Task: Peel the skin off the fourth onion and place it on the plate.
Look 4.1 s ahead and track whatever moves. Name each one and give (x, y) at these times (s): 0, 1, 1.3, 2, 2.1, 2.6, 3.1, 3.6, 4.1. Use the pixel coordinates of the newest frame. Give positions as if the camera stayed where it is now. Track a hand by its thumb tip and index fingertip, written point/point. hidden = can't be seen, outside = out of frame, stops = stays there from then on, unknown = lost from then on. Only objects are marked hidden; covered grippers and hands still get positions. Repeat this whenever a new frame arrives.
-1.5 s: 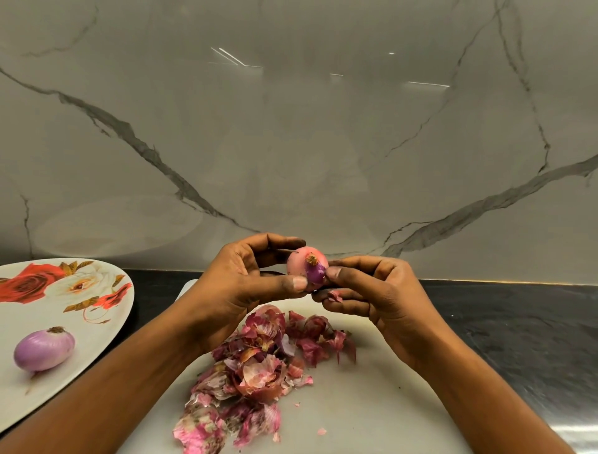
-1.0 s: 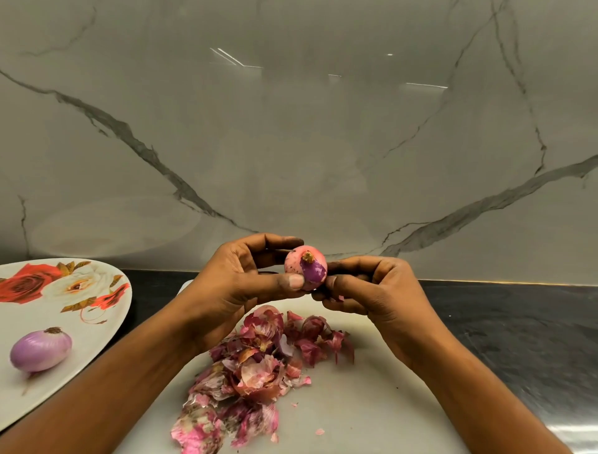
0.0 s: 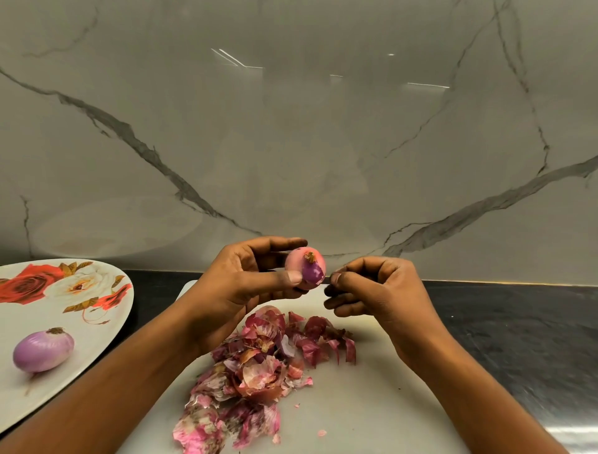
small red onion: (306, 268) (310, 282) (309, 282) (312, 287) (312, 288) (311, 289) (308, 273) (303, 268) (303, 270)
left hand: (296, 286)/(302, 249) (298, 289)/(309, 256) (294, 288)/(308, 257) (302, 292)/(318, 262) (300, 291)/(317, 261) (298, 291)/(314, 262) (295, 271)/(308, 249) (300, 287)/(303, 251) (305, 299)/(297, 254)
right hand: (337, 279)/(332, 280) (332, 279)/(326, 275) (326, 290)/(326, 276) (328, 284)/(330, 282) (332, 289)/(330, 284) (329, 288)/(332, 283) (329, 281)/(329, 269) (333, 283)/(329, 271) (319, 290)/(312, 298)

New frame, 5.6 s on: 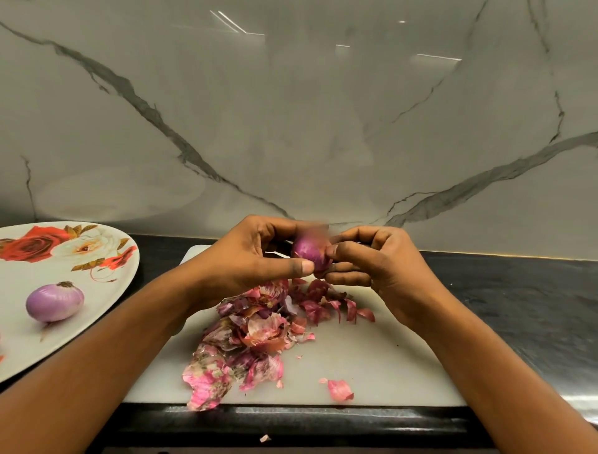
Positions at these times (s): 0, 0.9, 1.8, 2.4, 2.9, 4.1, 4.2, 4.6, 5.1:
small red onion: (313, 251) (314, 257) (313, 263) (311, 253) (305, 251) (306, 247) (307, 246) (306, 235) (312, 246)
left hand: (308, 269)/(320, 227) (303, 275)/(320, 233) (300, 281)/(321, 241) (306, 271)/(317, 232) (307, 271)/(312, 233) (308, 273)/(310, 227) (306, 270)/(309, 226) (299, 253)/(308, 218) (308, 267)/(315, 223)
right hand: (331, 255)/(328, 249) (331, 252)/(330, 259) (327, 264)/(331, 256) (334, 248)/(326, 244) (333, 249)/(327, 240) (331, 252)/(328, 255) (332, 249)/(329, 253) (340, 250)/(338, 252) (332, 235)/(319, 235)

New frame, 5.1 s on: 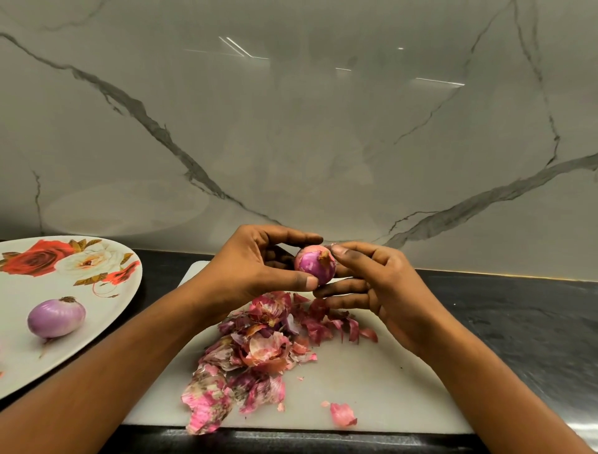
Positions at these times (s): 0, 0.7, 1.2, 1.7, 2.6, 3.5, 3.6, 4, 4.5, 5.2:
small red onion: (315, 264) (324, 260) (324, 261) (324, 259) (327, 257) (331, 253) (330, 253) (328, 254) (329, 254) (338, 252)
left hand: (311, 285)/(318, 241) (302, 263)/(304, 247) (298, 255)/(301, 249) (296, 257)/(301, 248) (313, 267)/(306, 257) (310, 264)/(310, 255) (306, 264)/(308, 256) (312, 264)/(309, 250) (300, 265)/(304, 251) (306, 265)/(310, 258)
right hand: (335, 254)/(322, 253) (329, 271)/(325, 240) (329, 273)/(325, 241) (330, 271)/(326, 243) (329, 272)/(333, 248) (334, 263)/(335, 243) (335, 260)/(335, 242) (332, 266)/(334, 242) (334, 260)/(333, 241) (353, 239)/(333, 241)

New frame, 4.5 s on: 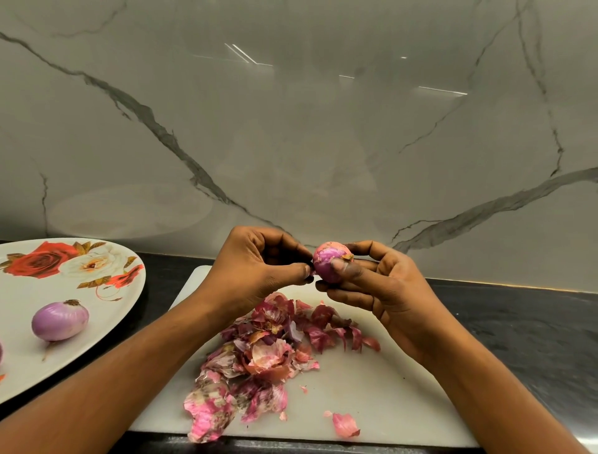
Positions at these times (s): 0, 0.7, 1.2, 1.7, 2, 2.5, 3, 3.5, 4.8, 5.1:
left hand: (304, 272)/(308, 258) (310, 273)/(314, 266) (309, 272)/(312, 270) (300, 276)/(310, 268) (310, 267)/(313, 262) (310, 268)/(308, 264) (305, 258)/(309, 258) (300, 267)/(310, 255) (299, 264)/(307, 256) (322, 289)/(323, 247)
right hand: (338, 268)/(336, 249) (358, 247)/(337, 249) (347, 258)/(332, 249) (353, 259)/(338, 245) (347, 270)/(337, 248) (340, 275)/(329, 250) (342, 278)/(331, 247) (341, 277)/(330, 245) (341, 279)/(327, 246) (338, 272)/(333, 239)

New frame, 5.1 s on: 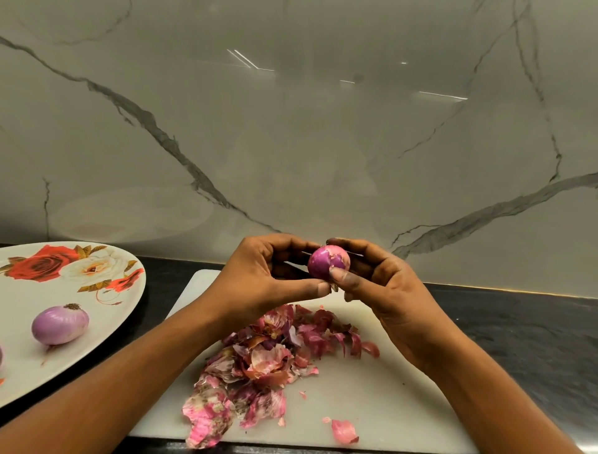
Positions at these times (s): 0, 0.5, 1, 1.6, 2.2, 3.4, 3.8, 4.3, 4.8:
small red onion: (329, 263) (324, 261) (320, 277) (320, 280) (321, 278) (321, 270) (322, 276) (322, 270) (323, 268)
left hand: (321, 293)/(323, 252) (313, 282)/(319, 251) (311, 290)/(324, 257) (310, 293)/(325, 257) (310, 295)/(325, 258) (310, 280)/(323, 251) (309, 285)/(324, 257) (311, 281)/(323, 254) (310, 276)/(322, 252)
right hand: (338, 277)/(332, 244) (338, 278)/(333, 246) (337, 276)/(325, 270) (338, 280)/(326, 274) (342, 275)/(334, 268) (342, 274)/(336, 261) (340, 281)/(334, 267) (328, 290)/(332, 264) (325, 287)/(333, 262)

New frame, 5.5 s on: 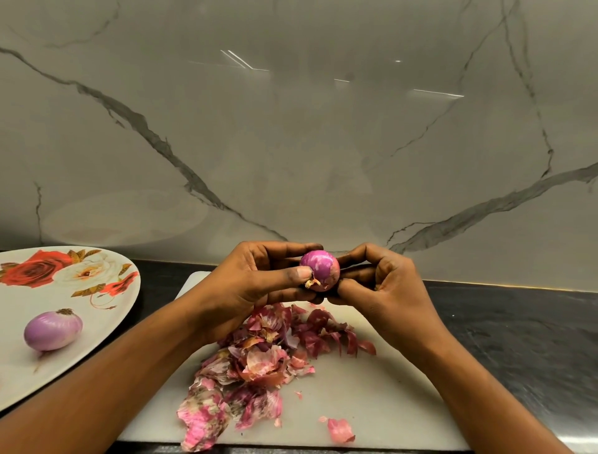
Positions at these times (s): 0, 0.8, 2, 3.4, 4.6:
left hand: (305, 280)/(319, 252) (304, 279)/(319, 252) (304, 271)/(314, 248) (305, 277)/(319, 257) (314, 298)/(316, 255)
right hand: (332, 287)/(334, 265) (336, 282)/(335, 264) (338, 278)/(333, 264) (339, 274)/(329, 258) (333, 280)/(325, 267)

